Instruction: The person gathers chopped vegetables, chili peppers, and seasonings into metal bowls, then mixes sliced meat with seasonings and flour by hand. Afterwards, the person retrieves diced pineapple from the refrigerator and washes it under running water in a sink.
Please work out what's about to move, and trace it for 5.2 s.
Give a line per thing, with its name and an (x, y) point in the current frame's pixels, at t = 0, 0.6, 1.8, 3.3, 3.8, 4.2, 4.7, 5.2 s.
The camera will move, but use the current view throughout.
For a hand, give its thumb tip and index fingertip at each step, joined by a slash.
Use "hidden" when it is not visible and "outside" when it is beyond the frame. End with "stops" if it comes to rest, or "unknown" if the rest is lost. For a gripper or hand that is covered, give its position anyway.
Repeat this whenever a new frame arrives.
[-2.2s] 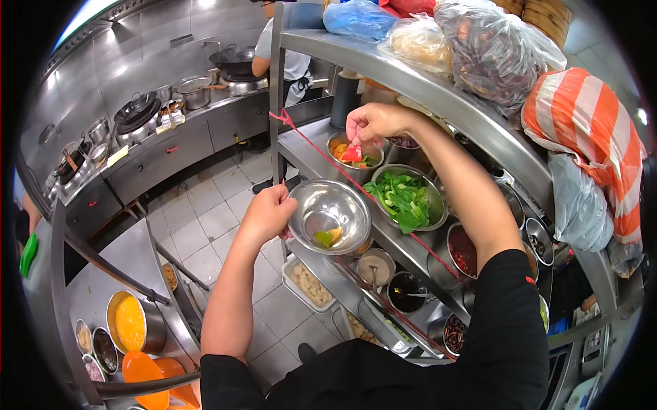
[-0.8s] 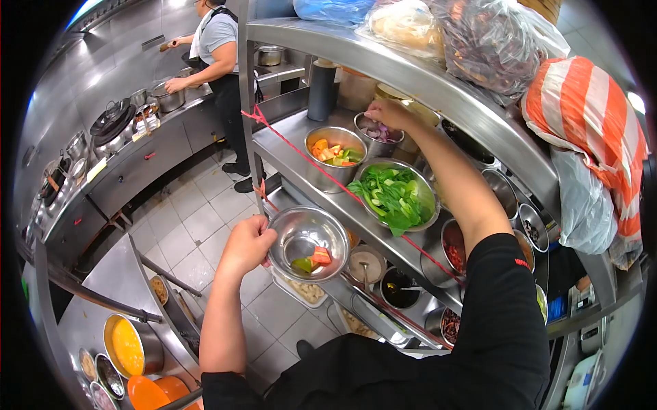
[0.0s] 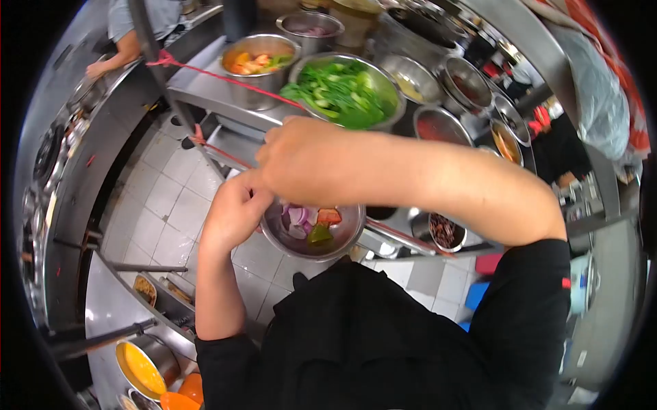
small steel vegetable bowl: (313, 217) (363, 233) (404, 242) outside hidden hidden hidden hidden
red bell pepper pieces: (328, 216) (370, 237) (408, 244) outside hidden hidden hidden hidden
handful of red onion pieces: (299, 219) (353, 233) (394, 243) outside hidden hidden hidden hidden
pinch of dried chilies: hidden hidden (415, 240) outside outside hidden hidden hidden
left hand: (268, 191)/(273, 190) (336, 216)/(332, 217) (382, 232)/(373, 233) outside outside unknown
right hand: (297, 186)/(277, 181) (445, 223)/(446, 219) (422, 240)/(418, 232) outside outside outside unknown

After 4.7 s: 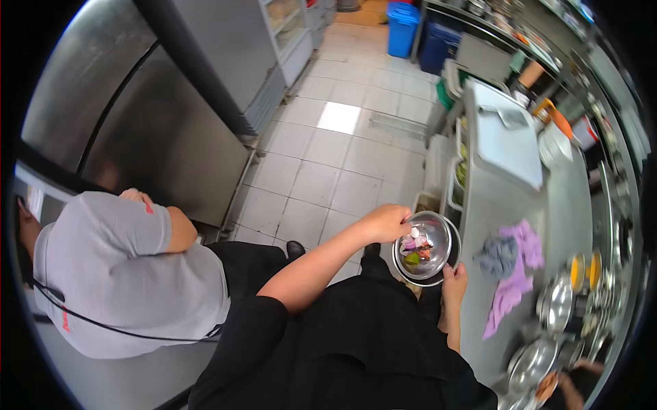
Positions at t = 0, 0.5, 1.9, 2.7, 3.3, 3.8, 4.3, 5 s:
small steel vegetable bowl: (423, 246) (356, 106) (230, 125) (308, 133) (419, 315) stops
red bell pepper pieces: (425, 252) (360, 104) (229, 112) (287, 122) (405, 316) hidden hidden hidden
handful of red onion pieces: (414, 240) (347, 106) (229, 118) (307, 118) (417, 294) hidden hidden hidden
pinch of dried chilies: (422, 249) hidden (227, 111) hidden hidden hidden hidden hidden
steel meat bowl: (431, 254) (374, 120) (231, 81) (262, 82) (296, 139) (367, 47) outside outside
portion of raw meat slices: hidden hidden (239, 92) (263, 111) (297, 174) (367, 96) (387, 8) outside
left hand: (410, 224)/(401, 223) (340, 103)/(330, 115) (226, 127)/(232, 128) (337, 119)/(346, 116) (416, 223)/(414, 232) (366, 55)/(364, 64) outside outside
right hand: (446, 262)/(448, 268) (396, 130)/(402, 134) (242, 84)/(247, 82) (250, 109)/(249, 111) (279, 177)/(281, 183) (363, 96)/(365, 102) (384, 4)/(381, 11) outside

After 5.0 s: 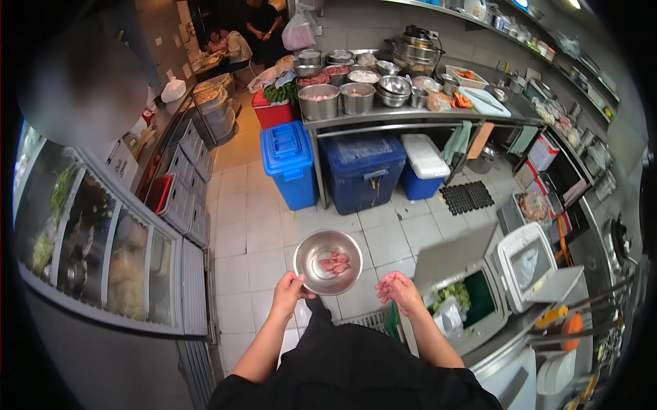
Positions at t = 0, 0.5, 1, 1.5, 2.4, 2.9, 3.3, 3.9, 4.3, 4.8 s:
steel meat bowl: (327, 262) (290, 88) (312, 45) (332, 38) (378, 55) hidden hidden hidden hidden hidden
portion of raw meat slices: (334, 262) (297, 97) (311, 62) (311, 62) hidden hidden hidden hidden hidden hidden
left hand: (300, 272)/(302, 277) (273, 95)/(275, 100) (303, 52)/(303, 51) (322, 36)/(319, 39) (397, 58)/(394, 62) (412, 101)/(411, 107) (346, 262)/(351, 258) outside unknown
right hand: (387, 275)/(383, 279) (372, 195)/(370, 199) (391, 153)/(390, 156) (394, 160)/(393, 163) (333, 252)/(330, 253) (304, 269)/(307, 270) (249, 329)/(249, 325) (241, 390)/(242, 387) outside/(258, 409) outside

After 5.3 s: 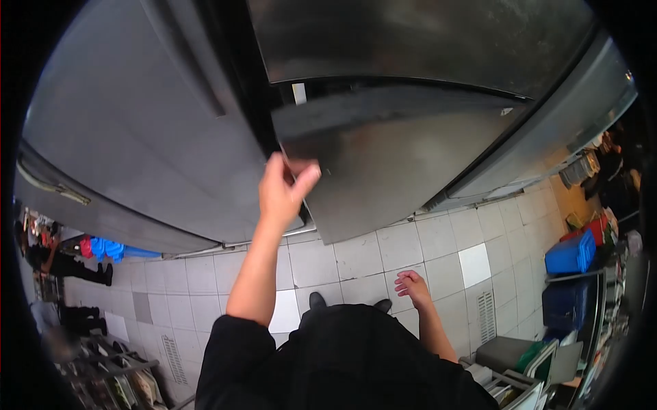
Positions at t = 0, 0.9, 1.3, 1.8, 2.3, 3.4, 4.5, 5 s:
lower steel refrigerator door: (390, 164) (489, 237) (495, 237) (494, 244) (498, 239) (490, 231) (400, 238) (343, 206)
handful of pineapple chunks: hidden hidden hidden hidden hidden (367, 168) (251, 328) (242, 348)
left hand: (317, 169)/(300, 167) (369, 100)/(363, 97) (359, 47)/(353, 47) (365, 42)/(358, 43) (367, 40)/(360, 42) (352, 144)/(374, 151) (231, 310)/(248, 317) (194, 369)/(203, 356)
right hand: (403, 273)/(400, 272) (472, 296)/(469, 293) (489, 283)/(487, 281) (491, 285)/(489, 282) (492, 285)/(490, 282) (484, 296)/(480, 293) (330, 311)/(333, 313) (222, 324)/(225, 345)

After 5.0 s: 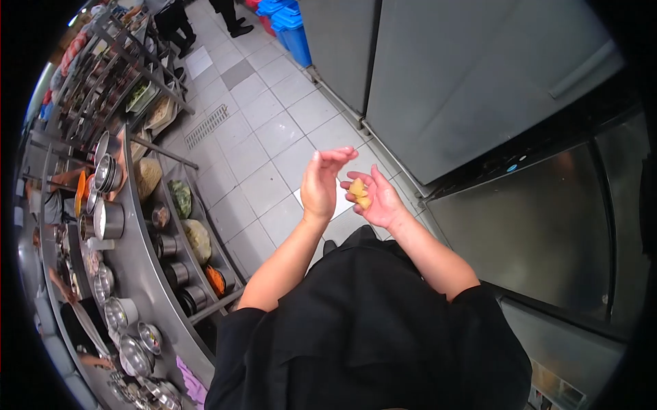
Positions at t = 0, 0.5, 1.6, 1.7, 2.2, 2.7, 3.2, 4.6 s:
lower steel refrigerator door: (534, 236) (534, 236) (515, 300) (507, 316) (496, 355) (507, 364) stops
handful of pineapple chunks: (359, 193) (415, 201) hidden hidden hidden hidden hidden hidden
left hand: (317, 151)/(346, 155) (365, 154)/(378, 166) (537, 198)/(530, 201) (548, 204)/(545, 202) (589, 194)/(596, 184) (582, 173)/(587, 165) (582, 170)/(586, 162) (448, 295)/(457, 301)
right hand: (377, 161)/(350, 173) (420, 179)/(409, 179) (455, 294)/(457, 291) (447, 312)/(449, 308) (438, 365)/(436, 360) (532, 273)/(537, 273) (582, 220)/(584, 221) (437, 321)/(434, 324)

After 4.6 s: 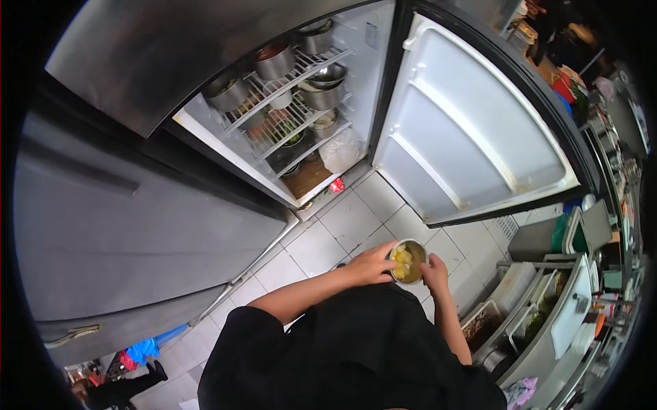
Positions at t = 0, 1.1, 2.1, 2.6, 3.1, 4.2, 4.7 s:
lower steel refrigerator door: (477, 128) (373, 164) hidden hidden hidden hidden hidden
small steel pot of diced pineapple: (408, 261) (537, 258) (577, 184) (599, 172) (615, 197) (628, 254) (635, 253)
left hand: (390, 274)/(397, 262) (455, 255)/(445, 241) (577, 171)/(574, 169) (599, 165)/(597, 162) (616, 193)/(614, 190) (629, 249)/(629, 247) (636, 249)/(635, 248)
right hand: (422, 262)/(426, 264) (545, 265)/(544, 269) (582, 192)/(580, 193) (611, 185)/(610, 188) (623, 223)/(622, 223) (618, 279)/(618, 279) (633, 269)/(633, 268)

